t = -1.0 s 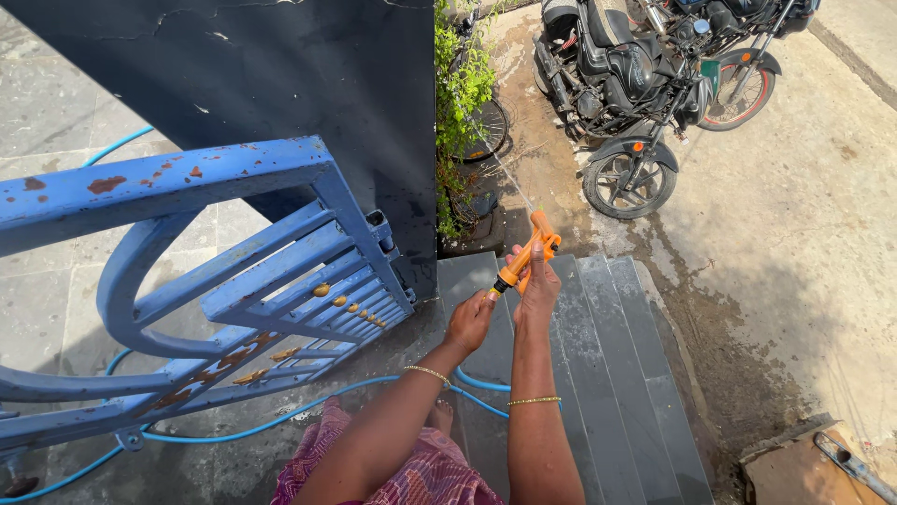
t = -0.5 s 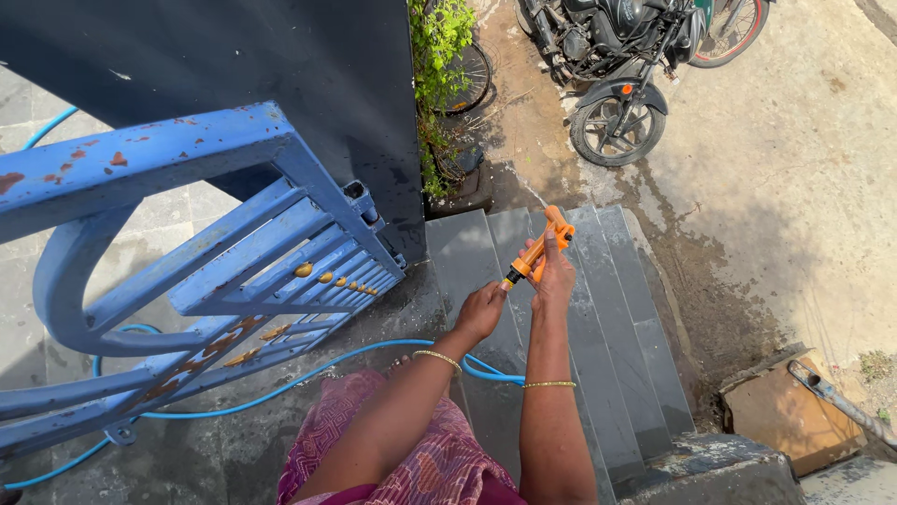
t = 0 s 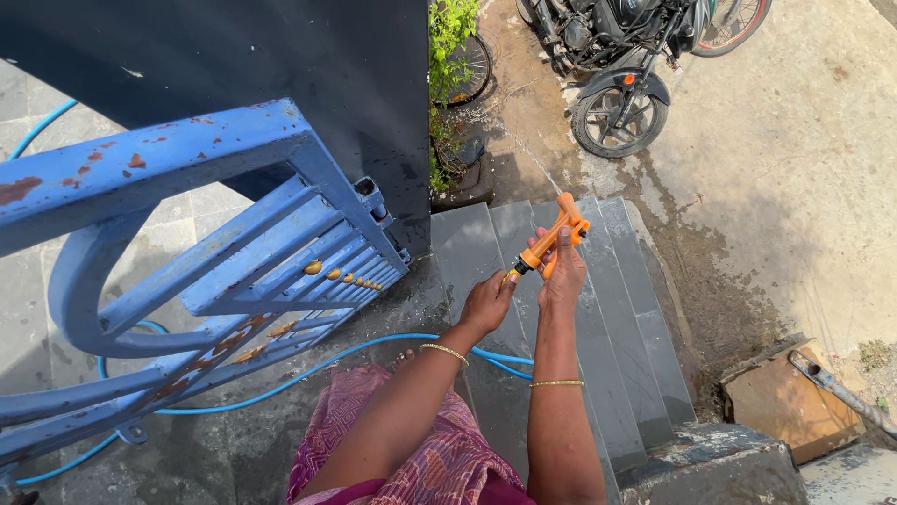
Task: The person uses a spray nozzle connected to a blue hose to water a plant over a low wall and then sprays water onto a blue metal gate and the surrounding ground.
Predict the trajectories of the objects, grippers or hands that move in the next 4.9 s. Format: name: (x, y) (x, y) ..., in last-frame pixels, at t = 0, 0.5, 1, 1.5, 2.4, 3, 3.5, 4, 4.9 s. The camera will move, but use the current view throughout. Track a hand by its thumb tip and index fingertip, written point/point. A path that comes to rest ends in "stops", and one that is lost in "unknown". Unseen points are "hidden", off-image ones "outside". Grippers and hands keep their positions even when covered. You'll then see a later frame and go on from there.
orange spray nozzle: (552, 236) (552, 238) (548, 257) (547, 265) (546, 237) (527, 159) (534, 137) (532, 122) (501, 145)
blue garden hose: (402, 337) (401, 343) (400, 352) (401, 348) (393, 339) (435, 343) (432, 338) (432, 330) (432, 320)
left hand: (515, 276)/(504, 290) (517, 283)/(508, 301) (510, 296)/(497, 318) (510, 301)/(499, 328) (503, 275)/(493, 289) (480, 206)/(464, 222) (480, 186)/(464, 202) (475, 175)/(458, 189) (459, 201)/(454, 213)
right hand: (567, 230)/(550, 243) (575, 240)/(553, 259) (564, 250)/(548, 271) (562, 259)/(546, 276) (561, 236)/(542, 252) (545, 162)/(524, 178) (554, 147)/(529, 162) (550, 136)/(525, 150) (513, 147)/(497, 168)

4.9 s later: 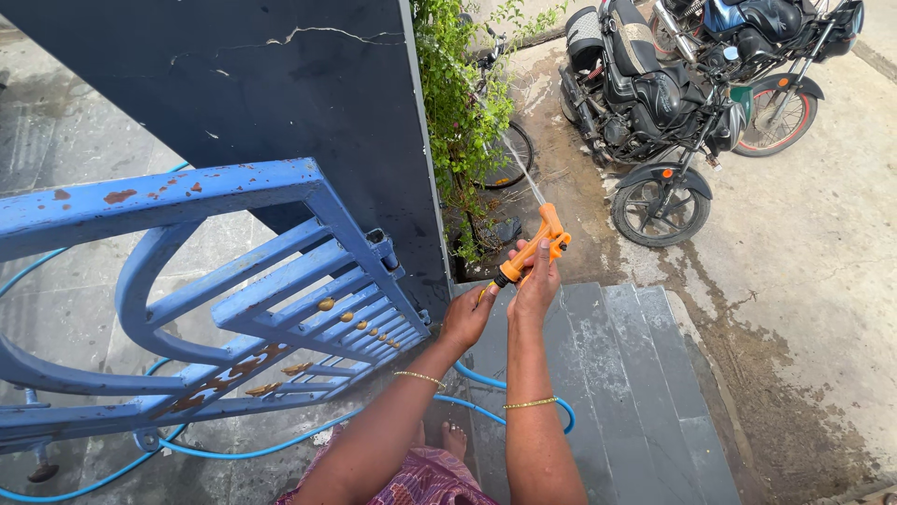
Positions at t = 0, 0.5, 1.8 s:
orange spray nozzle: (537, 241) (537, 233) (532, 222)

